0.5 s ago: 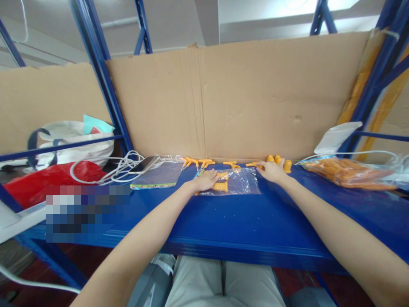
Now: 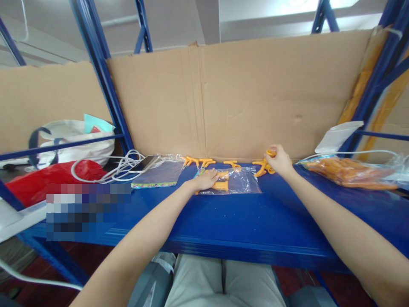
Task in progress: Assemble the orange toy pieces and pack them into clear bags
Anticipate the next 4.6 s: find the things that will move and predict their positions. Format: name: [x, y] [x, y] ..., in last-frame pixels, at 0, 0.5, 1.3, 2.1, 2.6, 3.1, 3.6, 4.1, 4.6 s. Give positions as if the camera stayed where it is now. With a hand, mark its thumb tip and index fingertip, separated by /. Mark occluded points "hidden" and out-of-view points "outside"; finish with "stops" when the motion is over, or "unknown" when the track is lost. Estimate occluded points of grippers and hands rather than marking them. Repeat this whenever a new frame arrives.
orange toy piece with flared barrel: [266, 163] [263, 162] [262, 173] [244, 177] [242, 170] [239, 169] [238, 169] [242, 170] [238, 175]
right hand: [265, 153]/[268, 147] [257, 161]/[257, 153] [270, 176]/[268, 178] [254, 178]/[253, 181] [251, 173]/[249, 174] [249, 174]/[244, 174] [247, 175]/[249, 178] [254, 174]/[253, 176] [247, 178]/[246, 181]

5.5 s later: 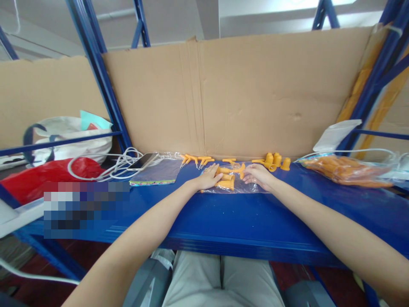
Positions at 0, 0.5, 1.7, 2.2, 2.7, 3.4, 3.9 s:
right hand: [242, 172]/[244, 169] [237, 176]/[241, 167] [231, 179]/[232, 181] [232, 177]/[231, 176] [234, 184]/[230, 181] [232, 187]/[226, 181] [239, 180]/[237, 175]

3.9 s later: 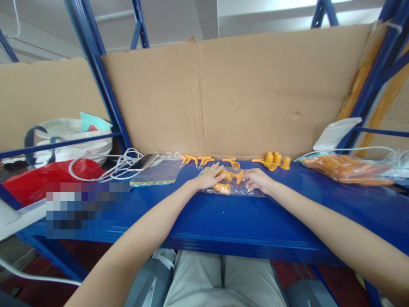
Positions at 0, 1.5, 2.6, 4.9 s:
orange toy piece with flared barrel: [232, 162] [232, 162] [231, 161] [242, 177]
left hand: [226, 175]/[224, 167] [223, 175]/[220, 178] [224, 176]/[217, 166] [220, 164]/[215, 163]
right hand: [240, 179]/[238, 175] [244, 174]/[244, 171] [236, 166]/[229, 163] [238, 181]/[236, 180]

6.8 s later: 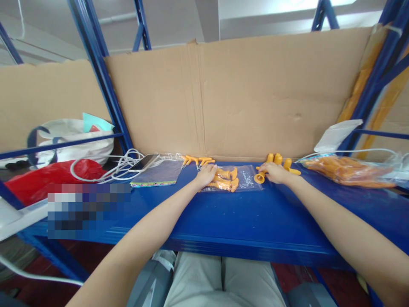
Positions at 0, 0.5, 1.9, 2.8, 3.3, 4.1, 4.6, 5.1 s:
orange toy piece with flared barrel: [263, 175] [259, 171] [236, 178] [235, 177] [236, 176] hidden hidden hidden
left hand: [215, 165]/[218, 166] [215, 165]/[217, 166] [222, 166]/[217, 162] [217, 161]/[218, 162] [223, 171]/[224, 172] [219, 160]/[222, 161] [216, 165]/[220, 162] [216, 169]/[217, 169]
right hand: [265, 172]/[258, 173] [266, 170]/[259, 172] [240, 176]/[236, 172] [242, 177]/[244, 175] [241, 174]/[243, 171] [238, 179]/[239, 175] [240, 177]/[241, 175] [241, 173]/[244, 177]

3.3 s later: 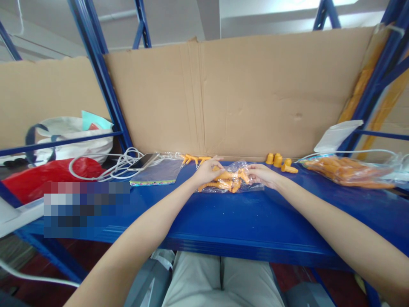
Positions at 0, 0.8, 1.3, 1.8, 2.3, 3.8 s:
clear plastic bag with colorful edge: [229, 177] [228, 178] [228, 178] [229, 179] [229, 181] [241, 188]
left hand: [223, 170]/[224, 171] [218, 160]/[222, 160] [216, 165]/[220, 161] [216, 168]/[216, 169] [222, 158]/[221, 162] [218, 170]/[219, 170]
right hand: [241, 174]/[243, 171] [238, 178]/[239, 175] [239, 177]/[241, 175] [240, 172]/[244, 176] [254, 160]/[254, 161] [253, 169]/[253, 169]

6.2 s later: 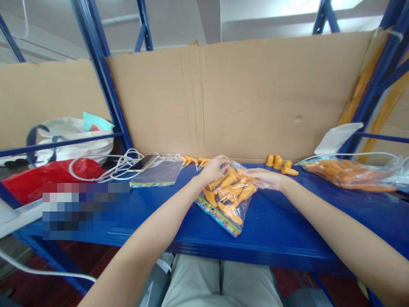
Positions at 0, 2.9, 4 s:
clear plastic bag with colorful edge: [229, 196] [350, 169] [350, 167]
small orange toy piece: [289, 171] [289, 171] [281, 170]
left hand: [226, 166]/[233, 165] [207, 172]/[211, 167] [212, 173]/[212, 173]
right hand: [240, 175]/[238, 176] [329, 143]/[334, 142] [277, 171]/[281, 165]

